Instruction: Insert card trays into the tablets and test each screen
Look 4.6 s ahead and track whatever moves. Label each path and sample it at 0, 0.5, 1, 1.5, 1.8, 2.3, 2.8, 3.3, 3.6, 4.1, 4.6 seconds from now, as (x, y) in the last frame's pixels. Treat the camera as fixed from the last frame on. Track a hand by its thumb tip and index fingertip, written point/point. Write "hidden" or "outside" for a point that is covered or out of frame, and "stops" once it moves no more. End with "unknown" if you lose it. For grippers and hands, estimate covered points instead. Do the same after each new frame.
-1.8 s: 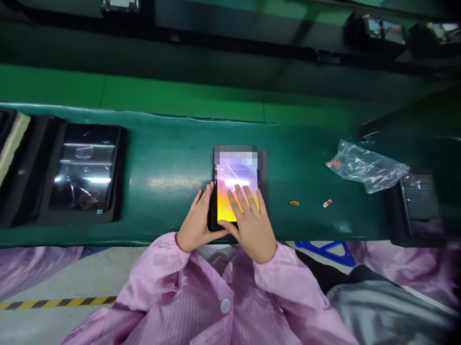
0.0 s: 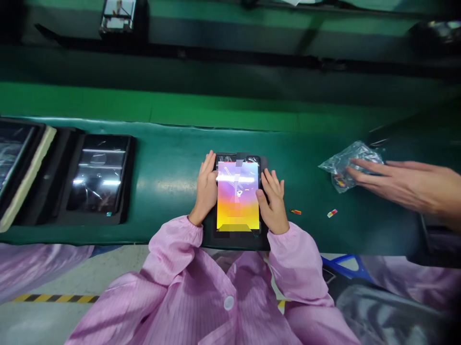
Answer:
black tablet with colorful screen: (238, 196) (257, 227) (290, 302) (276, 337) (265, 337) (256, 321) (266, 335) (263, 331) (263, 340) outside (265, 327)
small orange card tray: (296, 212) (298, 213) (300, 215) (387, 285) hidden (265, 280) (254, 259) (254, 257) (256, 274) (256, 279) (257, 278)
left hand: (214, 171)/(218, 152) (257, 209)/(265, 195) (316, 276)/(306, 266) (264, 286)/(263, 279) (257, 285)/(259, 280) (246, 266)/(252, 271) (247, 291)/(256, 282) (248, 297)/(253, 271) (249, 300)/(259, 286) (247, 303)/(261, 294) (247, 309)/(245, 255)
right hand: (258, 191)/(261, 170) (308, 245)/(301, 212) (295, 213)/(294, 210) (385, 281)/(373, 266) unknown

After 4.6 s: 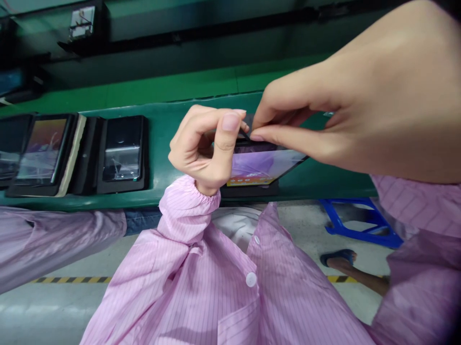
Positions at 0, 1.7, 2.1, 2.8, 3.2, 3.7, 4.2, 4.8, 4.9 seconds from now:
black tablet with colorful screen: (258, 163) (254, 166) (255, 167) (258, 161) (249, 144) (254, 147) (254, 160) (250, 166) (252, 164)
small orange card tray: (249, 135) (249, 137) (249, 138) (291, 139) (305, 139) (329, 109) (264, 116) (253, 134) (251, 134)
left hand: (235, 118)/(238, 121) (233, 118)/(246, 118) (236, 117)/(245, 120) (229, 108)/(243, 117) (211, 92)/(239, 95) (261, 110)/(270, 101) (253, 105)/(248, 112) (243, 114)/(241, 126) (241, 113)/(242, 123)
right hand: (260, 114)/(271, 132) (253, 128)/(259, 135) (256, 140)/(263, 133) unknown

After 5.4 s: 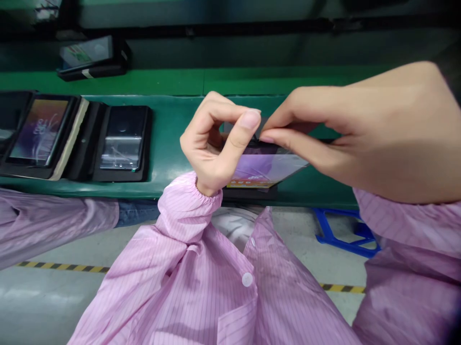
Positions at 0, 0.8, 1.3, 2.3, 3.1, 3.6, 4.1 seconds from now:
black tablet with colorful screen: (263, 166) (259, 169) (258, 169) (256, 170) (255, 172) (257, 170) hidden
small orange card tray: (259, 139) (258, 139) (258, 139) (258, 136) (260, 135) (259, 134) (289, 139)
left hand: (262, 117)/(258, 122) (258, 118)/(250, 123) (264, 116)/(254, 122) (264, 114)/(259, 125) (273, 120)/(265, 129) (265, 116)/(260, 126) unknown
right hand: (266, 130)/(273, 137) (264, 138)/(265, 136) (269, 137)/(266, 137) (270, 138)/(269, 132) (273, 145)/(269, 128) (269, 151)/(265, 129) (299, 120)/(290, 135)

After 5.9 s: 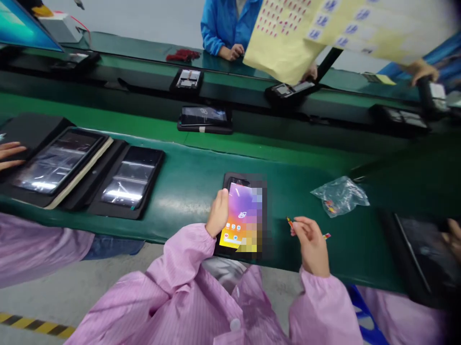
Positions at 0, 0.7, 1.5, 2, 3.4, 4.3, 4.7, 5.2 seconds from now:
black tablet with colorful screen: (241, 218) (270, 163) (339, 143) stops
black foam pad: (249, 216) (270, 166) (338, 148) stops
small orange card tray: (290, 221) (286, 183) (253, 123) (265, 132) (159, 144) (264, 193) (256, 193) (256, 200)
black tablet on taped foam pad: (205, 118) (205, 118) (228, 116) (223, 141) (50, 159) stops
black tablet with protective film: (133, 177) (133, 177) (133, 177) (133, 177) (143, 181) (238, 209) (236, 208) (231, 209)
black foam pad: (129, 184) (129, 184) (129, 184) (129, 184) (141, 188) (236, 218) stops
left hand: (228, 188)/(235, 192) (270, 200)/(248, 166) (205, 114)/(199, 115) (192, 141)/(198, 149) (94, 205)/(104, 205) (228, 255)/(218, 210) (226, 257)/(216, 210) (223, 243)/(211, 206)
right hand: (292, 223)/(294, 221) (288, 184)/(292, 186) (255, 115)/(256, 114) (265, 131)/(271, 135) (158, 137)/(161, 137) (268, 195)/(270, 197) (259, 197)/(260, 198) (263, 205)/(264, 206)

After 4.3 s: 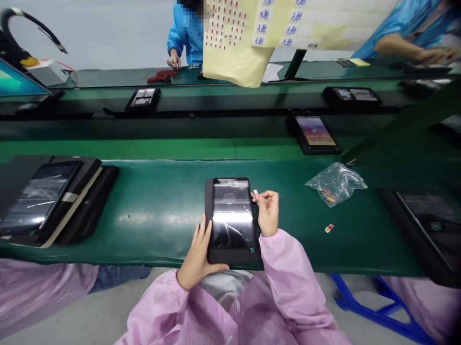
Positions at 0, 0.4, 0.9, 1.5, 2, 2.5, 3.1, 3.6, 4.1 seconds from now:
small orange card tray: (254, 195) (246, 196) (246, 203) (230, 233) (246, 183) (274, 202) (274, 202) (279, 203) (272, 206)
black tablet with protective film: (233, 215) (232, 214) (227, 216) (228, 213) (231, 213) (232, 214) (231, 208) (235, 214) (235, 202)
black foam pad: (233, 224) (228, 222) (219, 221) (223, 244) stops
left hand: (228, 265)/(211, 220) (227, 268)/(210, 220) (222, 254)/(204, 216) (222, 250)/(208, 213) (223, 252)/(208, 213) (212, 173)/(217, 176) (204, 184)/(200, 163) (248, 197)/(250, 192) (247, 165)/(243, 168)
right hand: (260, 196)/(262, 198) (250, 199)/(252, 200) (253, 208)/(254, 208) (241, 232)/(238, 237) (252, 186)/(252, 187) (277, 199)/(285, 194) (255, 208)/(257, 186) (276, 199)/(280, 201) (215, 221)/(222, 195)

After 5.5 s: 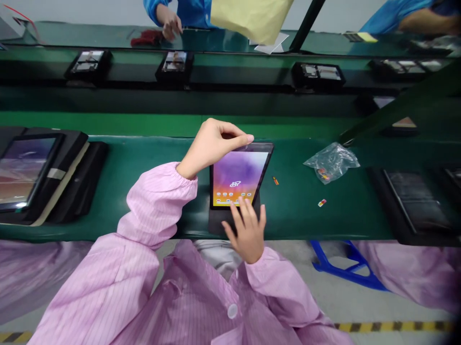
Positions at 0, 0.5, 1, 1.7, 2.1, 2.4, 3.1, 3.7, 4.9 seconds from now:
small orange card tray: (275, 180) (279, 178) (293, 158) (232, 178) (222, 177) (227, 177) (229, 172) (231, 172) (234, 167)
black tablet with protective film: (238, 176) (244, 187) (241, 193) (231, 195) (229, 193) (228, 192) (228, 192) (230, 193) (234, 191)
left hand: (255, 138)/(247, 144) (251, 136)/(245, 146) (219, 169)/(223, 168) (227, 173)/(228, 172) (222, 171)/(229, 170) (223, 169)/(229, 169) (224, 164)/(228, 160) (224, 164)/(226, 161) (219, 157)/(225, 153)
right hand: (229, 220)/(232, 201) (273, 179)/(275, 181) (298, 159)/(298, 156) (245, 176)/(246, 185) (225, 178)/(243, 186) (235, 179)/(243, 184) (233, 165)/(244, 172) (238, 169)/(240, 167) (228, 172)/(242, 172)

